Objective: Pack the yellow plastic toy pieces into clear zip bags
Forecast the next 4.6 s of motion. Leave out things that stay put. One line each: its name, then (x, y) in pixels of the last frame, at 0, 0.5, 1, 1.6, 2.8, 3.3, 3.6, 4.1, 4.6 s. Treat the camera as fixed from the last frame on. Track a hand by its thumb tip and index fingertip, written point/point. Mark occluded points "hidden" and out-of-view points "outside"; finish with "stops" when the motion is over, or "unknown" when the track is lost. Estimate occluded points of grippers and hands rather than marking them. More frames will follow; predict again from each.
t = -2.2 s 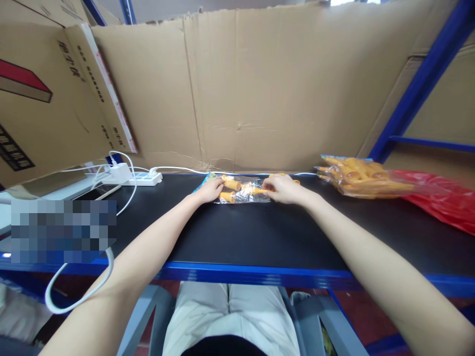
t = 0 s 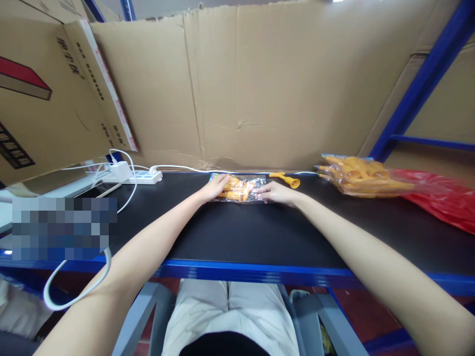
yellow plastic toy horn: (288, 180) (288, 180) (285, 178) (276, 182) (275, 175) (256, 186) (250, 184) (244, 185) hidden
left hand: (230, 176)/(235, 178) (232, 183)/(231, 178) (223, 180)/(222, 177) (221, 181)/(221, 180) (226, 180)/(227, 178) (232, 180)/(235, 178) (233, 177)/(235, 176) (234, 178)/(231, 173) (233, 183)/(232, 172)
right hand: (257, 197)/(256, 201) (260, 198)/(265, 204) (293, 178)/(290, 174) (286, 184)/(278, 179) (280, 180)/(279, 178) (259, 191)/(257, 188) (256, 190)/(253, 187) (253, 190)/(248, 187) (253, 191)/(248, 187)

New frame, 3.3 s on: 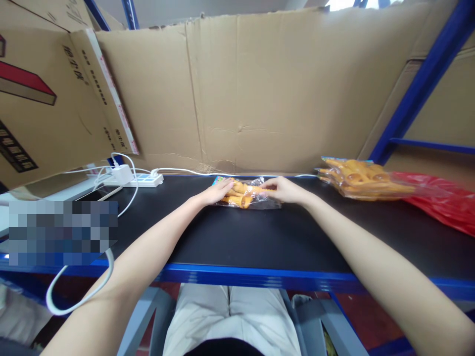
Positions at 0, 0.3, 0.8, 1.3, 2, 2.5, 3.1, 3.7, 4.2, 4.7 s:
yellow plastic toy horn: (257, 189) (251, 188) (245, 188) hidden hidden hidden hidden hidden hidden hidden
left hand: (233, 183)/(235, 180) (233, 180)/(235, 178) (235, 181)/(232, 176) (233, 186)/(233, 175) (239, 185)/(241, 187) (241, 184)/(243, 186) (223, 181)/(221, 175) (225, 175)/(230, 178) (228, 182)/(230, 178) (224, 188)/(230, 180)
right hand: (260, 194)/(258, 190) (256, 193)/(253, 190) (253, 193)/(249, 190) (254, 194)/(249, 189) (254, 200)/(257, 204) (248, 196)/(244, 191) (254, 190)/(258, 193) (253, 191)/(258, 196) (259, 187)/(260, 194) (256, 190)/(261, 195)

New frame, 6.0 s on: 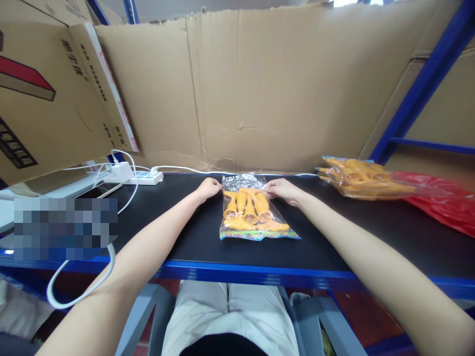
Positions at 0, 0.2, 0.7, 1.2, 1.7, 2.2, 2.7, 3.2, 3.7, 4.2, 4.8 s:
left hand: (223, 186)/(223, 190) (228, 187)/(223, 192) (232, 189)/(227, 191) (228, 188)/(229, 187) (220, 189)/(228, 190) (219, 191)/(223, 198) (224, 189)/(227, 197) (219, 190)/(227, 193) (145, 173)/(126, 164) (132, 180)/(111, 179) (219, 196)/(218, 182)
right hand: (263, 191)/(264, 191) (264, 192)/(265, 191) (258, 189)/(264, 193) (261, 192)/(261, 190) (267, 196)/(267, 194) (265, 191)/(267, 198) (250, 192)/(245, 185) (251, 194)/(239, 190) (251, 193)/(239, 188) (251, 193)/(239, 188) (250, 192)/(245, 187)

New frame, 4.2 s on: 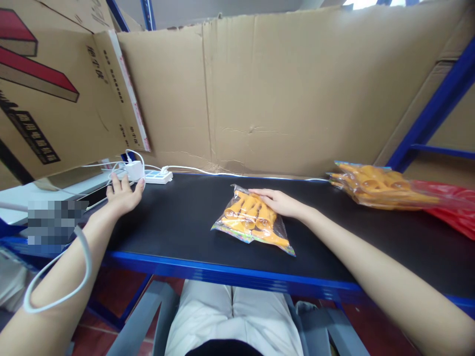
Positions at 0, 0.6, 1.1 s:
clear zip bag with colorful header, holding yellow toys: (251, 219) (252, 216) (267, 209)
left hand: (144, 179)/(125, 177) (228, 198)/(227, 184) (255, 225)/(261, 192)
right hand: (259, 196)/(248, 191) (259, 195)/(253, 190) (277, 185)/(277, 192)

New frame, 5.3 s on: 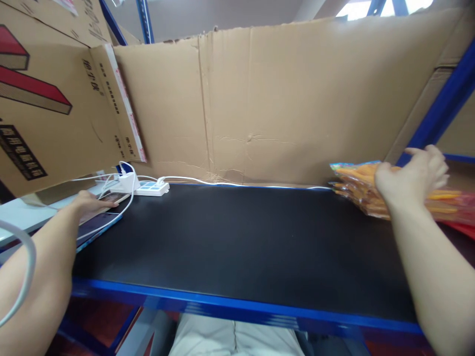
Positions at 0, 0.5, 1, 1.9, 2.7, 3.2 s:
clear zip bag with colorful header, holding yellow toys: (364, 176) (364, 176) (370, 178) (309, 164) (257, 197) (255, 195)
right hand: (378, 169)/(400, 151) (379, 168)/(397, 154) (352, 184)/(380, 175) (316, 170)/(317, 163) (271, 213)/(267, 192) (275, 203)/(264, 200)

